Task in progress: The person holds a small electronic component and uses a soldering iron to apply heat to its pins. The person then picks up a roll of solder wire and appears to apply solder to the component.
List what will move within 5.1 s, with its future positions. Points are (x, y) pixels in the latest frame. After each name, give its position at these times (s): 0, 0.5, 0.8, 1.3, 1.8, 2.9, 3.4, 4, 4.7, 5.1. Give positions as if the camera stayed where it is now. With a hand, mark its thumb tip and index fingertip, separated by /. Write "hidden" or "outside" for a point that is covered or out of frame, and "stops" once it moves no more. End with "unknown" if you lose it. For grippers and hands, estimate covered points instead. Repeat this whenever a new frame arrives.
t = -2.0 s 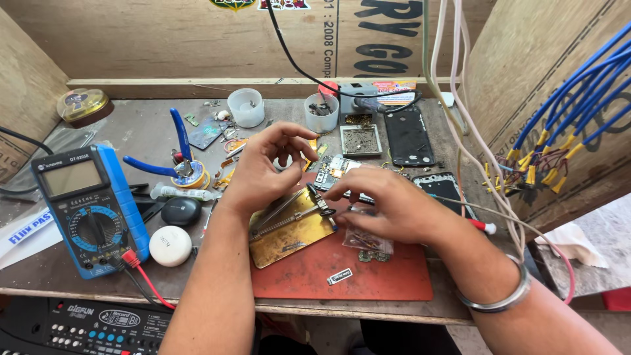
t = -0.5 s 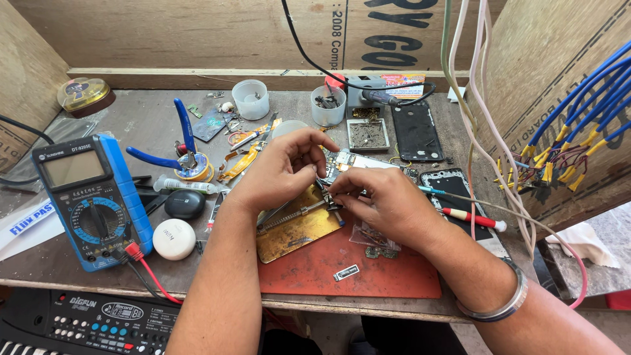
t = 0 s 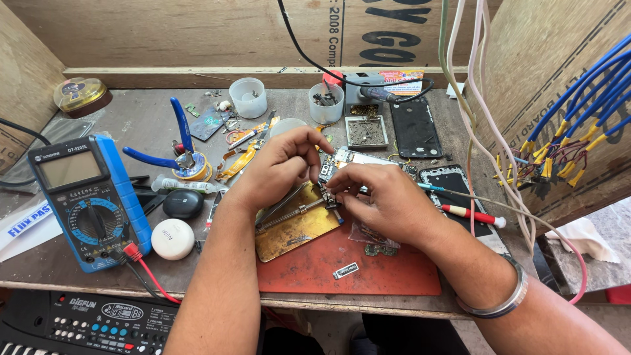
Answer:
small metal connector component: (325, 187) hidden hidden hidden (380, 170) (428, 204) (436, 203) (435, 206) (447, 198) (464, 195)
left hand: (300, 167)/(326, 153) (404, 193)/(389, 187) (382, 193)/(374, 185) (365, 184)/(359, 175) (378, 172)/(369, 168) (419, 199)/(413, 195) (428, 201)/(418, 193) (430, 204)/(422, 197) (441, 191)/(431, 192) (420, 180)/(442, 175)
right hand: (343, 199)/(331, 187) (411, 201)/(406, 191) (392, 188)/(387, 182) (376, 177)/(371, 171) (390, 179)/(386, 160) (445, 202)/(445, 192) (446, 207)/(451, 197) (447, 210)/(452, 199) (465, 209)/(465, 197) (471, 198)/(470, 189)

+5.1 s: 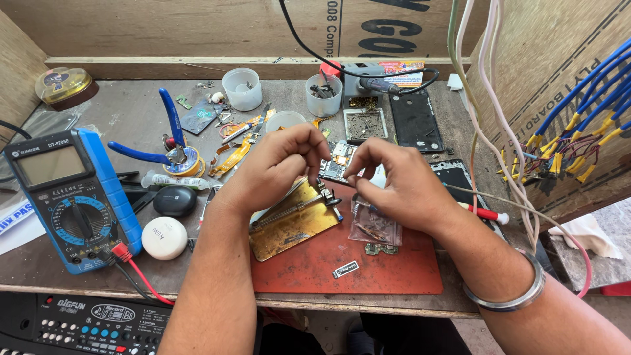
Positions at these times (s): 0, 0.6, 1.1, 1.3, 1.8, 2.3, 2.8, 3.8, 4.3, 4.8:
small metal connector component: (346, 178) (319, 170) (296, 162) (294, 158) (289, 151) (287, 155) (282, 155) (272, 174) (263, 177) (261, 180)
left hand: (299, 163)/(322, 157) (307, 175)/(307, 138) (288, 166)/(278, 134) (283, 164)/(272, 134) (279, 159)/(266, 130) (278, 161)/(254, 142) (272, 161)/(247, 144) (263, 180)/(241, 159) (257, 180)/(233, 163) (254, 181)/(230, 163)
right hand: (354, 181)/(352, 171) (324, 177)/(319, 162) (306, 169)/(301, 153) (304, 163)/(299, 152) (300, 156)/(297, 147) (305, 161)/(301, 135) (297, 160)/(296, 135) (285, 172)/(304, 149) (274, 178)/(290, 157) (274, 186)/(288, 160)

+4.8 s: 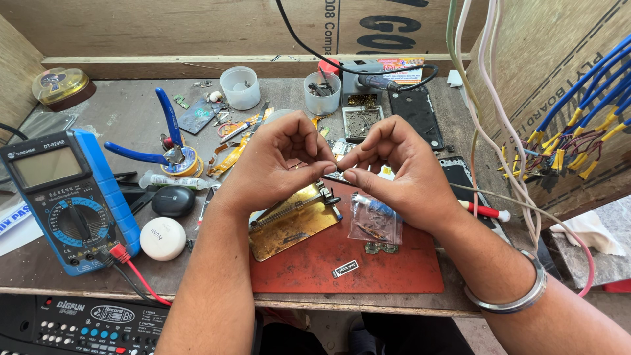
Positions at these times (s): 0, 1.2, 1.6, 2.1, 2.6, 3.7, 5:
small metal connector component: (338, 170) (353, 206) (369, 219) (301, 239) (267, 265) (278, 283) (287, 299)
left hand: (331, 170)/(309, 153) (343, 205)/(320, 187) (357, 218)/(334, 199) (287, 231)/(269, 215) (254, 276)/(251, 239) (267, 298)/(267, 251) (278, 317)/(278, 269)
right hand: (351, 175)/(366, 149) (370, 214)/(397, 210) (382, 225)/(408, 207) (317, 244)/(351, 204) (288, 263)/(308, 220) (295, 275)/(310, 240) (306, 287)/(320, 256)

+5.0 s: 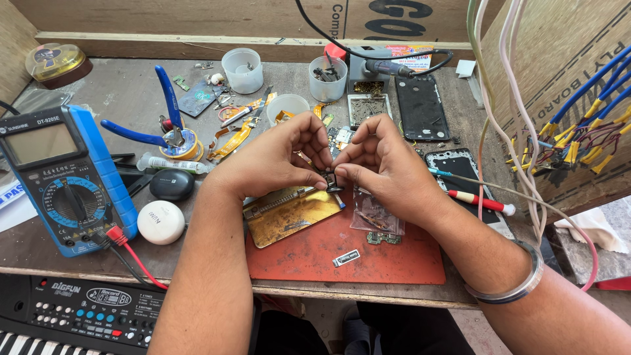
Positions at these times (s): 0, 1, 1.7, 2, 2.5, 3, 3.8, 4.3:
small metal connector component: (330, 175) (353, 148) (356, 136) (355, 134) (351, 139) (342, 149) stops
left hand: (323, 186)/(325, 149) (346, 150)/(336, 129) (351, 141)/(341, 119) (350, 141)/(339, 119) (347, 141)/(332, 119) (333, 162)/(333, 128) (335, 159)/(331, 128) (338, 156)/(334, 127)
right hand: (345, 168)/(358, 142) (368, 148)/(390, 122) (370, 141)/(391, 119) (366, 140)/(384, 118) (363, 140)/(380, 113) (354, 151)/(363, 124) stops

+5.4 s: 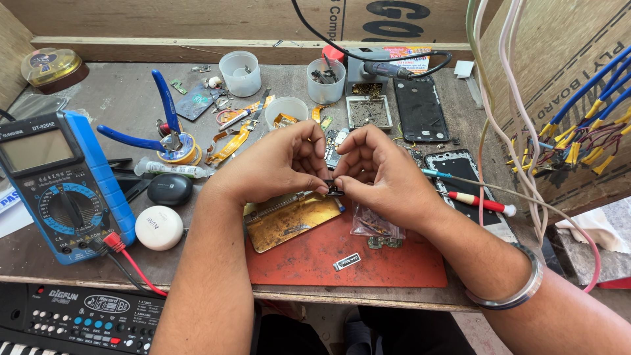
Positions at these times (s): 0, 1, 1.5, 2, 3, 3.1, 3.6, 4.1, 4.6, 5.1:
small metal connector component: (331, 183) (335, 187) (338, 185) (341, 185) (344, 186) (344, 186) (347, 186) (349, 186) (352, 184) (357, 189)
left hand: (326, 188)/(321, 159) (329, 192)/(324, 163) (333, 192)/(328, 162) (335, 191)/(330, 161) (338, 190)/(332, 160) (338, 189)/(332, 160) (340, 189)/(336, 162) (341, 189)/(338, 161) (345, 188)/(340, 160) (353, 191)/(345, 163)
right hand: (340, 184)/(341, 154) (346, 183)/(361, 146) (349, 182)/(363, 145) (350, 183)/(365, 146) (353, 184)/(365, 148) (354, 184)/(366, 148) (357, 185)/(369, 149) (358, 185)/(370, 149) (361, 182)/(366, 158) (363, 187)/(368, 163)

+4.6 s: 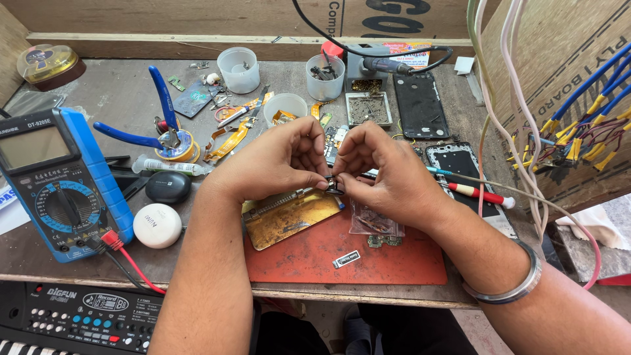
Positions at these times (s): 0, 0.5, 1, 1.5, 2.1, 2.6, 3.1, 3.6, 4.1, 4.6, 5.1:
small metal connector component: (332, 180) (337, 186) (337, 187) (340, 183) (342, 175) (342, 159) (337, 175) (337, 185) (337, 184) (339, 194) (342, 196)
left hand: (325, 184)/(320, 156) (333, 187)/(325, 159) (333, 187)/(324, 160) (335, 184)/(328, 154) (337, 176)/(327, 149) (335, 166)/(319, 139) (328, 196)/(323, 164) (330, 199)/(323, 168) stops
right hand: (341, 179)/(346, 154) (344, 183)/(349, 159) (345, 189)/(350, 157) (349, 188)/(352, 156) (355, 176)/(353, 150) (351, 165)/(348, 155) (352, 177)/(343, 166) (349, 186)/(344, 176) (349, 189)/(339, 169) (351, 196)/(344, 184) (352, 198)/(344, 186)

